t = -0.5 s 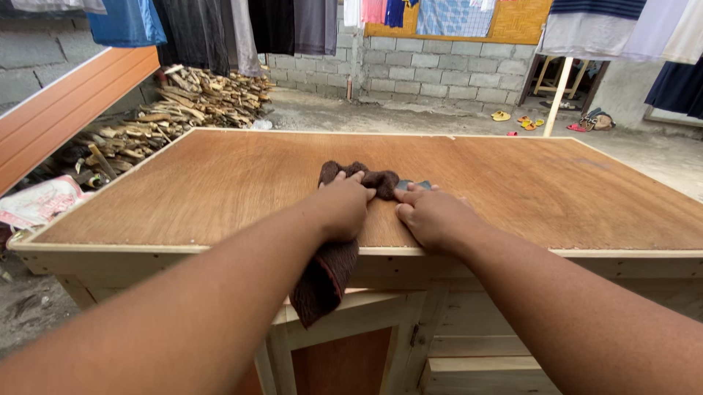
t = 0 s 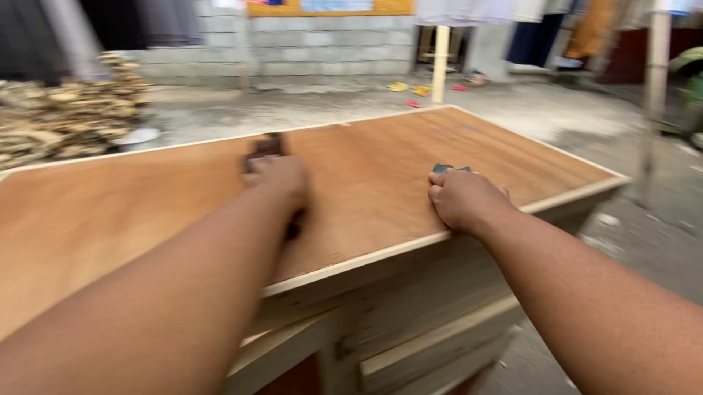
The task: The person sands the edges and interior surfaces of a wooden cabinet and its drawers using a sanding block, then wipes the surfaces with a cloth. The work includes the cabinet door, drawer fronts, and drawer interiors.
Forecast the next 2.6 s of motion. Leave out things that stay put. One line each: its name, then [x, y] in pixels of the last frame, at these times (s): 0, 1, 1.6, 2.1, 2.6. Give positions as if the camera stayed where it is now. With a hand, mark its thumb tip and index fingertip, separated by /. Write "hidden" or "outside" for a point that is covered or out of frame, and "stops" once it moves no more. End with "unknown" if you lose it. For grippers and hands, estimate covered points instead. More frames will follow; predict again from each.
dark brown cloth: [272, 165] outside outside outside [118, 301]
left hand: [299, 191]/[282, 168] outside outside outside [119, 243]/[128, 244]
right hand: [437, 189]/[430, 179] [266, 207]/[262, 190] [261, 211]/[255, 194] [265, 215]/[257, 199] [269, 225]/[261, 207]

